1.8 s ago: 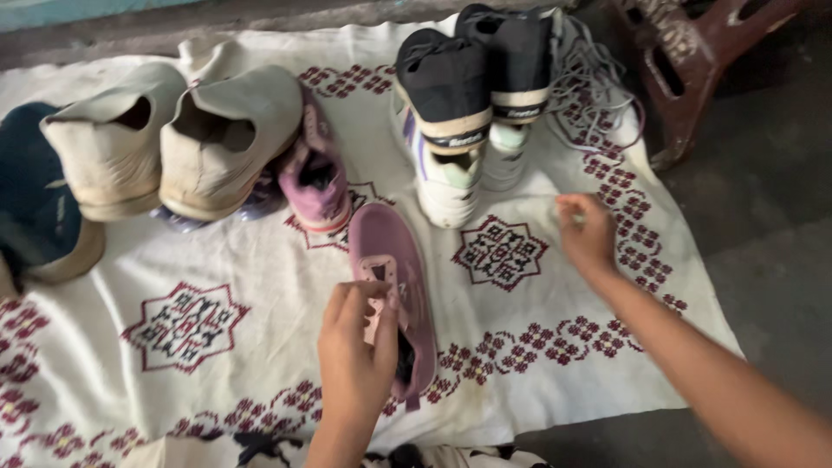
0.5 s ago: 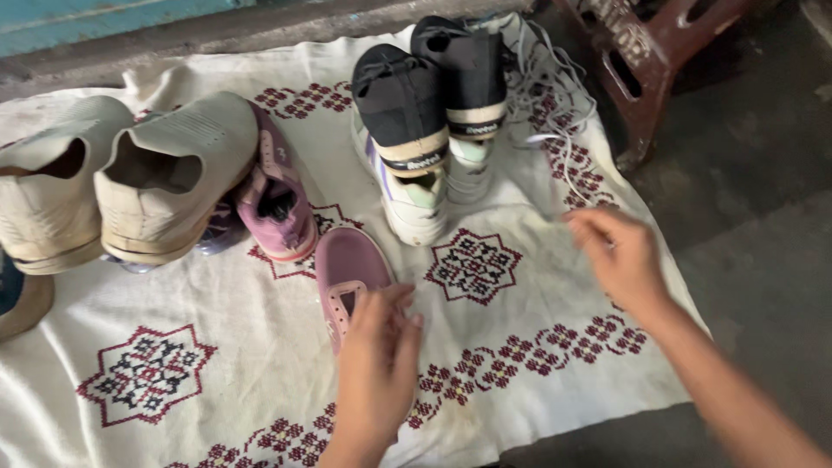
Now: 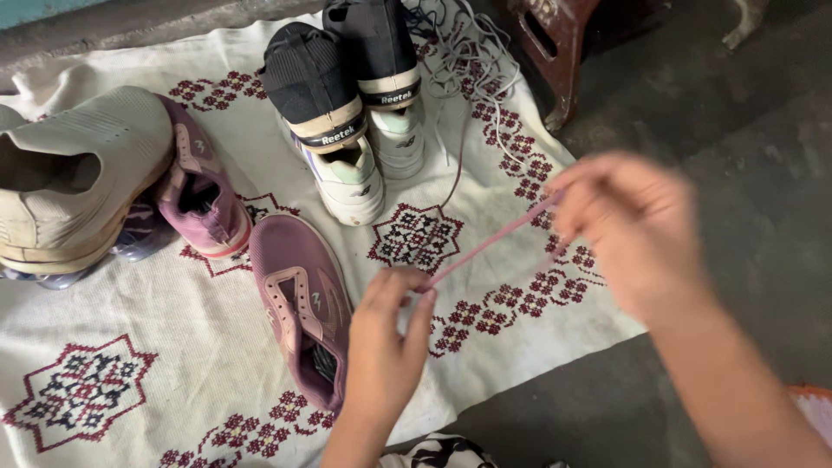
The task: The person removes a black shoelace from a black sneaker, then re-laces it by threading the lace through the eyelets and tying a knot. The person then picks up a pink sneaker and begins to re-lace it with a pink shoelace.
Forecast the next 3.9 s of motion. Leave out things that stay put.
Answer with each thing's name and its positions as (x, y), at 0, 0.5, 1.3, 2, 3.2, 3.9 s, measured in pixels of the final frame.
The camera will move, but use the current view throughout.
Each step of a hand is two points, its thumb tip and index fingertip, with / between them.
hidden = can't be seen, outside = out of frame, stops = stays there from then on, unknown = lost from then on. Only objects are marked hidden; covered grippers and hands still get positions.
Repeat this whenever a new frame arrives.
pink sneaker: (303, 309) (322, 316) (255, 363) (251, 362) (269, 347) (273, 347)
pink shoelace: (501, 237) (591, 229) (369, 331) (388, 277) (398, 291) (396, 299)
left hand: (429, 295)/(423, 287) (348, 342)/(325, 306) (248, 403)/(219, 352) (225, 353)/(227, 345) (264, 373)/(226, 336) (258, 355)/(225, 324)
right hand: (575, 194)/(561, 191) (782, 132)/(779, 98) (337, 290)/(312, 272) (296, 322)/(293, 309) (285, 296)/(276, 289) (249, 308)/(246, 302)

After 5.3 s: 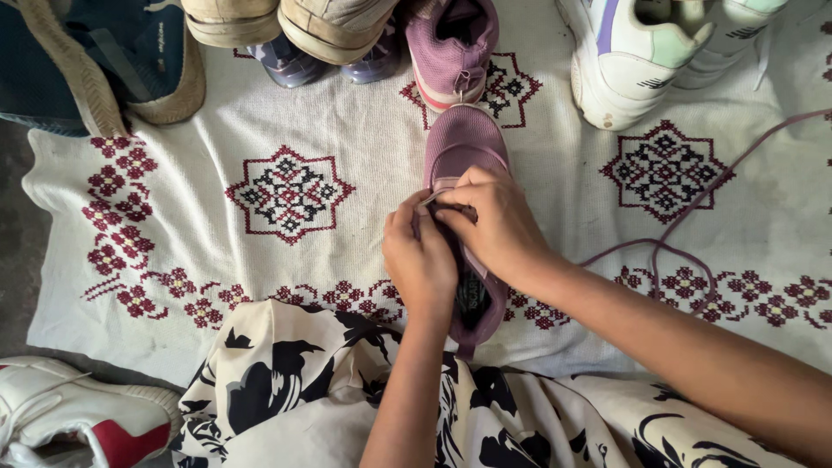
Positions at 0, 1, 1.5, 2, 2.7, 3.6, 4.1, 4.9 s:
pink sneaker: (465, 224) (471, 220) (472, 224) (471, 229) (470, 233) (469, 229) (468, 237) (473, 241)
pink shoelace: (650, 243) (654, 243) (654, 244) (654, 246) (652, 247) (630, 233) (622, 259) (556, 189)
left hand: (420, 207)/(424, 192) (431, 217)/(428, 190) (435, 217)/(434, 189) (441, 222)/(437, 188) (451, 217)/(444, 192) (424, 178)/(410, 203) (412, 188)/(414, 215) (447, 224)/(433, 208)
right hand: (442, 212)/(440, 199) (447, 217)/(447, 197) (443, 210)/(447, 200) (450, 205)/(455, 202) (463, 239)/(475, 237) (431, 276)/(449, 216) (445, 277)/(445, 219) (437, 268)/(446, 224)

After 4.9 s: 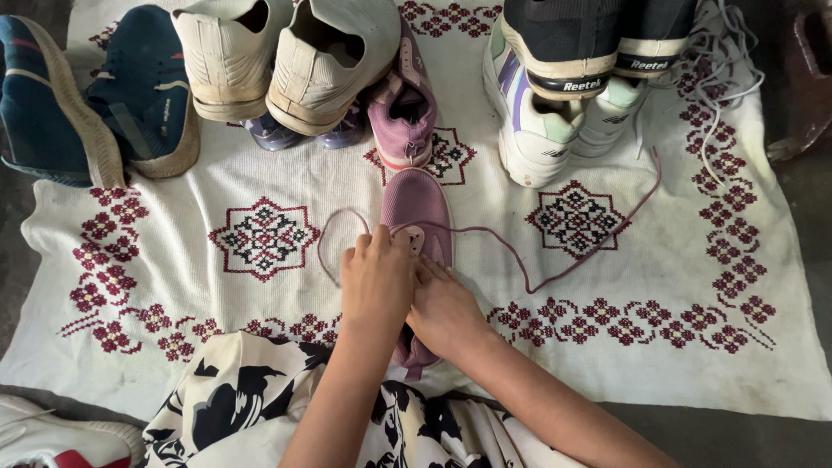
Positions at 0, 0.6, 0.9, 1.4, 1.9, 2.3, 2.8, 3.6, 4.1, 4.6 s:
pink sneaker: (419, 263) (421, 263) (419, 260) (420, 259) (420, 259) (420, 259) (420, 259) (420, 259) (449, 255) (443, 256)
pink shoelace: (494, 235) (458, 202) (468, 196) (472, 195) (461, 222) (468, 218) (487, 215) (497, 201) (527, 247) (555, 234)
left hand: (409, 262)/(398, 249) (312, 238)/(321, 261) (357, 264)/(343, 249) (381, 254)/(376, 258) (348, 241)/(359, 246) (333, 239)/(343, 243) (401, 235)/(409, 247) (393, 237)/(386, 229) (480, 298)/(452, 257) (429, 261)/(443, 246)
right hand: (401, 300)/(410, 264) (400, 302)/(410, 260) (401, 301)/(411, 262) (550, 228)/(552, 203) (621, 212)/(627, 212) (770, 170)/(767, 167) (550, 189)/(546, 193) (477, 270)/(459, 252) (679, 209)/(666, 210) (779, 159)/(763, 147)

